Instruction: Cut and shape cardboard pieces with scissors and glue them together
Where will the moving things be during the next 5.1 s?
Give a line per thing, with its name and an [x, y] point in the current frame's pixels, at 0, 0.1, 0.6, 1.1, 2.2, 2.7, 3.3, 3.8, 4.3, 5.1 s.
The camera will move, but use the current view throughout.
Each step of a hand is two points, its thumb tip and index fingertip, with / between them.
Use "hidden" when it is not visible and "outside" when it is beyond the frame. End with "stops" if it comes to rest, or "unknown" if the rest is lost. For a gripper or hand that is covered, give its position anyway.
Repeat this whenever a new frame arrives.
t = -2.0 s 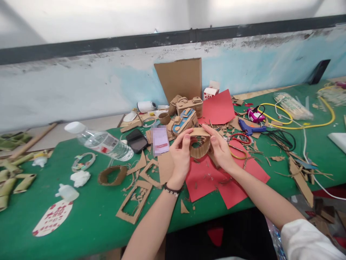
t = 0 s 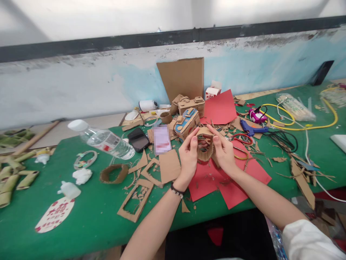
corrugated cardboard strip: [205, 145] [206, 145] [203, 149] [204, 149] [204, 149] [207, 150] [209, 150] [208, 148] [211, 144] [206, 157]
left hand: [196, 136]/[198, 129] [196, 136]/[198, 129] [191, 135]/[198, 131] [193, 136]/[202, 132] [192, 136]/[201, 135] [199, 137]/[205, 135] [199, 138]/[206, 132] [197, 138]/[205, 131] [202, 138]/[201, 131] [186, 133]/[194, 127]
right hand: [214, 137]/[208, 126] [215, 137]/[208, 125] [210, 139]/[204, 127] [212, 139]/[205, 132] [209, 138]/[206, 137] [212, 137]/[208, 136] [215, 137]/[209, 138] [213, 137]/[209, 134] [221, 133]/[219, 129] [241, 130]/[244, 127]

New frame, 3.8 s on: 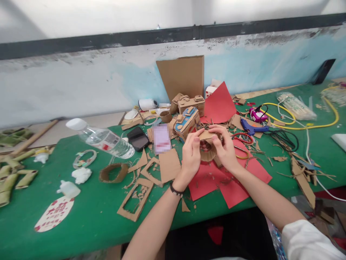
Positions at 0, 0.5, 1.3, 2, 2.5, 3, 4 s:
corrugated cardboard strip: [208, 147] [211, 143] [206, 156] [201, 161] [198, 156] [202, 154] [196, 157]
blue hot glue gun: [251, 129] [251, 129] [251, 129] [251, 123] [252, 101] [229, 128] [228, 136]
left hand: [197, 137]/[205, 129] [202, 137]/[201, 130] [185, 132]/[194, 125] [183, 130]/[199, 129] [181, 127]/[196, 131] [185, 131]/[192, 130] [190, 136]/[195, 132]
right hand: [213, 136]/[209, 133] [222, 132]/[219, 128] [241, 128]/[244, 126] [258, 127]/[254, 118] [244, 107]/[239, 110] [227, 132]/[221, 135] [224, 141]/[227, 149]

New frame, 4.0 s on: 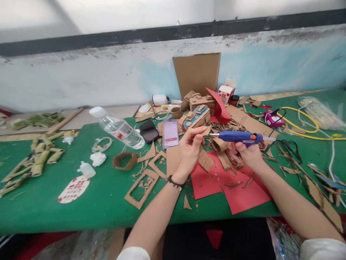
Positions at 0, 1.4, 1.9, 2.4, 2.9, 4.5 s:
blue hot glue gun: [240, 138] [241, 136] [241, 133] [242, 132] [245, 131] [264, 130]
left hand: [199, 134]/[205, 130] [201, 136]/[206, 130] [200, 136]/[206, 130] [198, 134]/[206, 132] [192, 129]/[202, 130] [191, 132]/[202, 128]
right hand: [235, 143]/[236, 152] [235, 139]/[239, 148] [235, 136]/[240, 147] [236, 135]/[240, 145] [236, 133]/[241, 143] [248, 137]/[242, 128]

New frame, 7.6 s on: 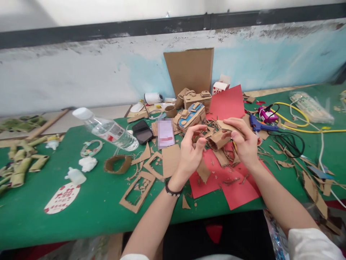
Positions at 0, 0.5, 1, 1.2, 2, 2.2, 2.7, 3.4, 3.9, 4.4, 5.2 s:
corrugated cardboard strip: [205, 160] [215, 140] stops
left hand: [206, 137]/[206, 128] [210, 146]/[207, 132] [211, 148]/[208, 132] [211, 149]/[209, 132] [215, 149]/[213, 134] [215, 148]/[213, 135] [215, 148]/[214, 135] [217, 149]/[214, 136] [215, 146]/[214, 133] [216, 146]/[214, 134] [214, 143]/[212, 133]
right hand: [231, 132]/[223, 123] [227, 140]/[223, 129] [227, 142]/[224, 129] [226, 142]/[223, 129] [227, 144]/[224, 131] [227, 144]/[223, 131] [226, 145]/[222, 131] [221, 145]/[221, 132] stops

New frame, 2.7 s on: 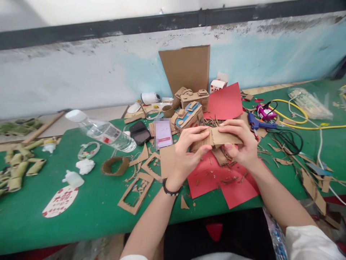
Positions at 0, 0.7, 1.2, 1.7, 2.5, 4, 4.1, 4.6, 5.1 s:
right hand: [222, 144]/[218, 130] [217, 144]/[217, 132] [218, 144]/[217, 131] [217, 144]/[217, 131] [216, 143]/[215, 132] [218, 143]/[215, 135] [217, 143]/[215, 135] [216, 144]/[215, 136] [215, 143]/[217, 137]

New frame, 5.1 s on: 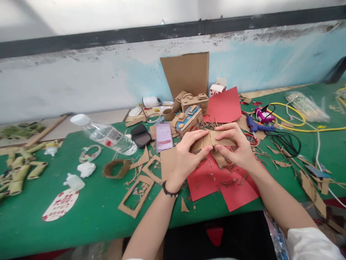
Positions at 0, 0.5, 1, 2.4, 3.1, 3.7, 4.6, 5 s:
left hand: [213, 146]/[208, 133] [213, 147]/[208, 133] [214, 148]/[208, 133] [213, 149]/[209, 136] [213, 148]/[209, 136] [212, 148]/[203, 132] [207, 144]/[200, 129] [207, 143]/[200, 128]
right hand: [215, 146]/[217, 140] [215, 146]/[216, 140] [215, 146]/[215, 140] [214, 146]/[211, 136] [214, 146]/[211, 136] [214, 147]/[213, 135] [216, 144]/[216, 133] [216, 143]/[216, 130]

